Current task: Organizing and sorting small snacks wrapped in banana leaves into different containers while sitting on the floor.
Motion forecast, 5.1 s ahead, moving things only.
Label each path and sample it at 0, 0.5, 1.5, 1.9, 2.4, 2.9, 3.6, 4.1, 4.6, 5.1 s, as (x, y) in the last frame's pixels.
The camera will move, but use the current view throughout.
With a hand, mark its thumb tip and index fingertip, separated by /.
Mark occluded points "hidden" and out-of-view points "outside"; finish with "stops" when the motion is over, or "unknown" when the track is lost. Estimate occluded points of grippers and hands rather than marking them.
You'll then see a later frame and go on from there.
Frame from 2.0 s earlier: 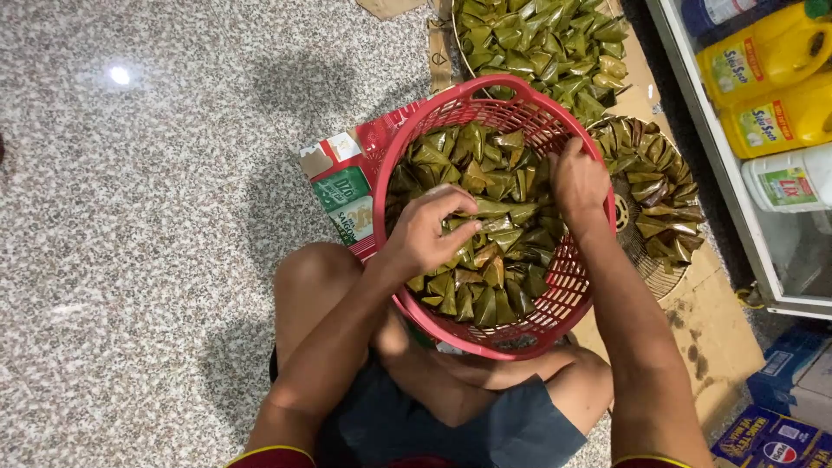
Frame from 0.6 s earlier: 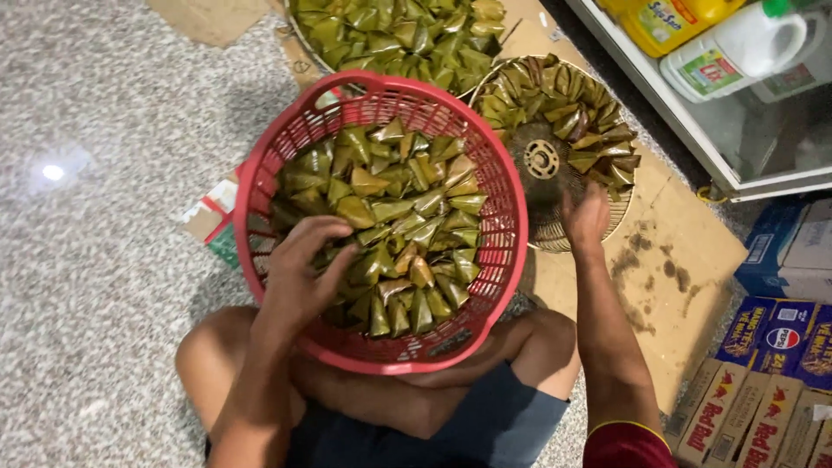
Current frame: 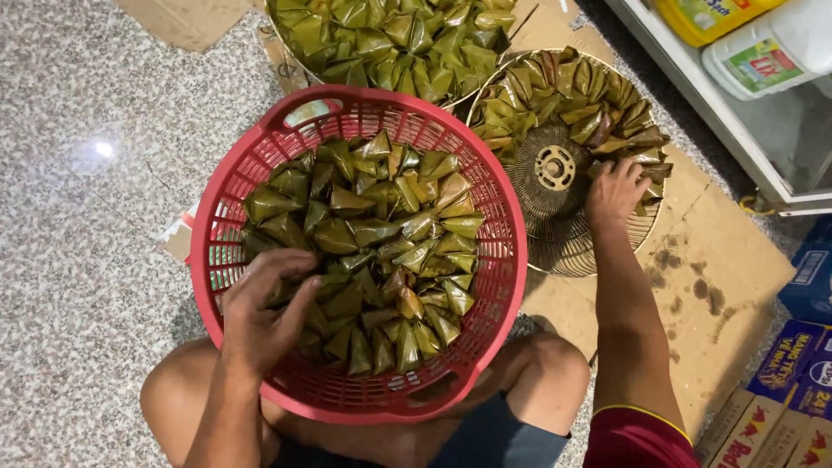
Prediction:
dark green leaf-wrapped snack: (603, 169) (597, 182) (398, 343) (422, 188) (447, 147) (448, 140) (442, 162) stops
left hand: (318, 277)/(312, 263) (325, 281)/(319, 270) (396, 355)/(391, 305) (427, 205)/(431, 174) (449, 151)/(440, 134) (449, 147)/(440, 135) (398, 307)/(391, 280) (389, 347)/(390, 320) (378, 348)/(380, 325) (399, 369)/(406, 345)
right hand: (604, 173)/(611, 164) (581, 194)/(607, 177) (552, 318)/(574, 285) (552, 301)/(571, 282) (548, 295)/(558, 276) (545, 289)/(554, 275) (501, 182)/(520, 154) (489, 154)/(514, 158) (526, 171)/(533, 169) (491, 188)/(522, 162)

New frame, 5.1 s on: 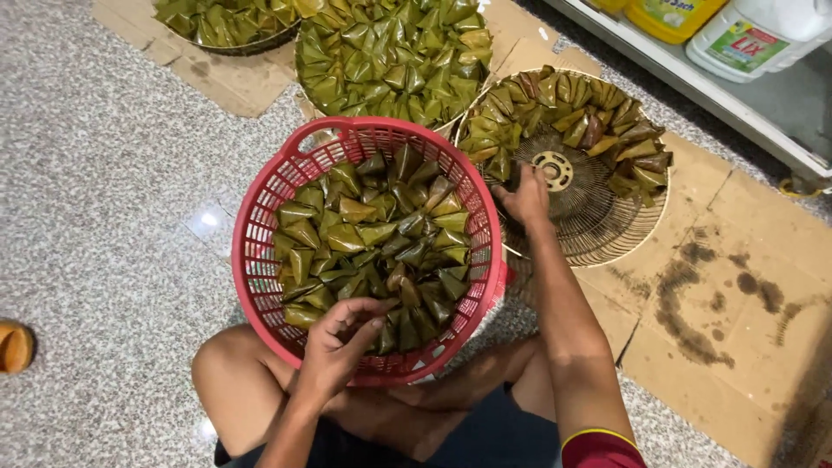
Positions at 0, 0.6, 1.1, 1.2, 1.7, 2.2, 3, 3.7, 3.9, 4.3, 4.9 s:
olive green leaf-wrapped snack: (515, 174) (531, 164) (425, 274) (411, 277) (380, 195) (395, 166) hidden hidden hidden hidden hidden
left hand: (378, 327)/(384, 307) (390, 328)/(389, 307) (439, 291)/(432, 256) (426, 294)/(411, 258) (391, 210)/(381, 190) (406, 182)/(392, 173) (411, 198)/(408, 175) (421, 216)/(410, 208) (413, 218)/(412, 216) (434, 233)/(415, 222) (412, 319)/(404, 291)
right hand: (494, 188)/(523, 162) (523, 169)/(547, 164) (439, 286)/(443, 278) (432, 298)/(437, 267) (468, 275)/(479, 256) (469, 269)/(480, 252) (460, 275)/(470, 259) (456, 272)/(464, 259) (457, 272)/(465, 257) (531, 234)/(530, 231) (485, 159)/(492, 126)

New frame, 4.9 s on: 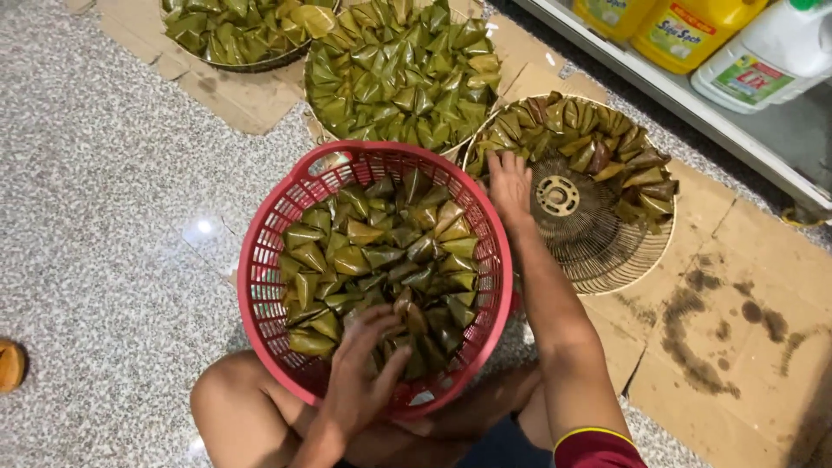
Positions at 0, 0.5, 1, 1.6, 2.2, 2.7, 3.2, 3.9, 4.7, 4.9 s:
yellow-green leaf-wrapped snack: hidden (481, 164) (550, 207) (539, 251) (454, 325) (412, 366) (406, 356) (388, 197) (409, 181) (409, 184)
left hand: (407, 353)/(400, 324) (411, 362)/(406, 333) (434, 372)/(432, 345) (494, 350)/(464, 285) (449, 343)/(437, 308) (405, 383)/(411, 358) (396, 375)/(396, 353) (398, 206)/(397, 196) (416, 205)/(417, 200) (415, 206)/(417, 205)
right hand: (483, 180)/(490, 147) (493, 171)/(488, 158) (538, 210)/(567, 207) (514, 278)/(582, 224) (450, 350)/(467, 296) (407, 372)/(411, 353) (428, 363)/(425, 334) (476, 285)/(487, 272) stops

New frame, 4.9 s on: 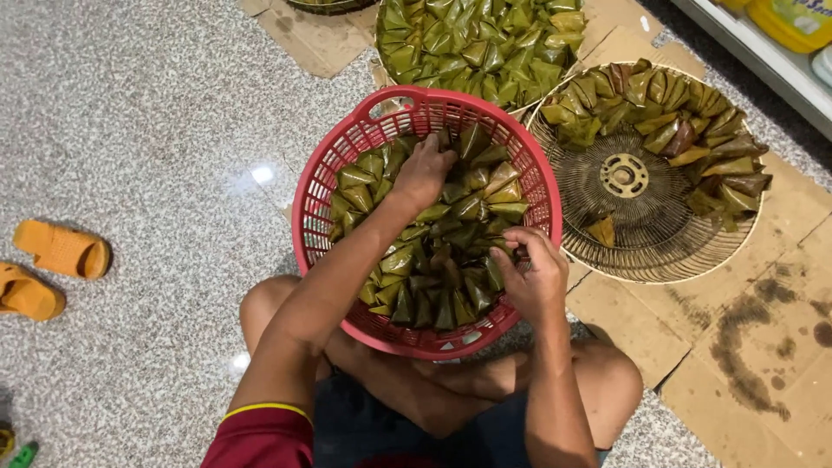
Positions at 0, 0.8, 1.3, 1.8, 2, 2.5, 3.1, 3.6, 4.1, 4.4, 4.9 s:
yellow-brown leaf-wrapped snack: (602, 230) (603, 208) (555, 208) (441, 170) (444, 122) (457, 110) (462, 116) (447, 131) stops
glossy green leaf-wrapped snack: hidden hidden hidden hidden hidden hidden hidden hidden (579, 130) (579, 130) (589, 145)
left hand: (449, 163)/(451, 164) (425, 159)/(435, 127) (531, 258)/(527, 197) (453, 191)/(447, 148) (446, 140)/(443, 95) (456, 107)/(457, 101) (461, 122)/(465, 116) (357, 188)/(348, 167) (323, 197)/(316, 186) (325, 198)/(320, 187) (336, 198)/(331, 185)
right hand: (492, 244)/(506, 233) (585, 214)/(610, 200) (569, 211)/(584, 195) (510, 231)/(528, 210) (510, 230)/(524, 212) (502, 226)/(515, 211) (493, 227)/(509, 211) (565, 172)/(584, 166) (550, 154)/(579, 138) (549, 152)/(574, 142) (564, 147)/(597, 152)

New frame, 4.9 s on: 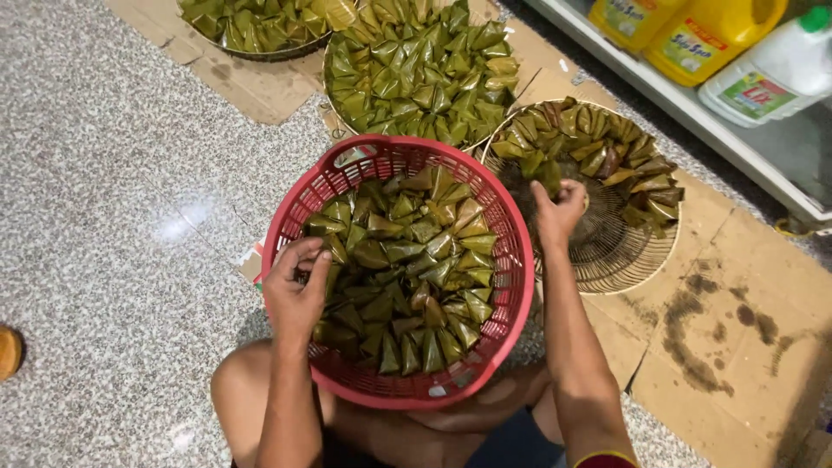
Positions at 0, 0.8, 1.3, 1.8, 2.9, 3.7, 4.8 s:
glossy green leaf-wrapped snack: (550, 178) (449, 289) (455, 297) (445, 317) (390, 184) hidden hidden
left hand: (326, 255)/(320, 243) (454, 314)/(443, 261) (451, 310)/(447, 284) (437, 325)/(438, 317) (393, 192)/(391, 183) (409, 218)/(390, 212) (350, 255)/(338, 236)
right hand: (529, 182)/(557, 184) (465, 311)/(476, 258) (453, 324)/(459, 278) (435, 328)/(437, 300) (479, 271)/(491, 248) (535, 237)/(535, 234) (512, 172)/(511, 147)

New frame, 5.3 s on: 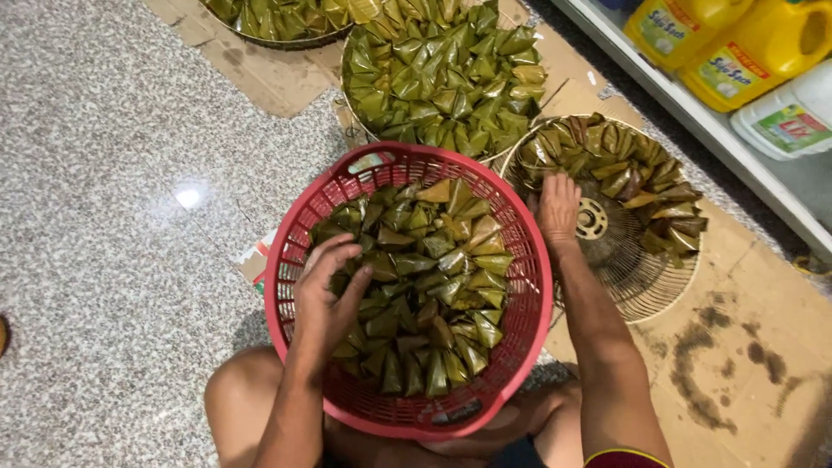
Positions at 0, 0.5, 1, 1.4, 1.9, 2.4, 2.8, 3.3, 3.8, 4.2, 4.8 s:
green leaf-wrapped snack: (541, 177) (571, 264) (508, 321) (508, 338) (427, 287) (407, 162) (420, 164) (411, 170) (407, 187) stops
left hand: (368, 267)/(358, 247) (492, 321)/(480, 262) (500, 332)/(498, 297) (508, 351)/(510, 327) (426, 284)/(421, 270) (415, 154)/(406, 149) (433, 163)/(411, 150) (423, 165)/(406, 162) (362, 249)/(348, 227) (340, 253)/(331, 239) (344, 256)/(337, 241)
right hand: (534, 195)/(546, 177) (542, 266)/(613, 250) (494, 336)/(531, 308) (490, 335)/(511, 314) (484, 318)/(497, 291) (496, 297)/(507, 280) (499, 300)/(510, 285) (504, 303)/(509, 289) (554, 196)/(571, 183) (532, 170)/(549, 135) (530, 168)/(537, 163)

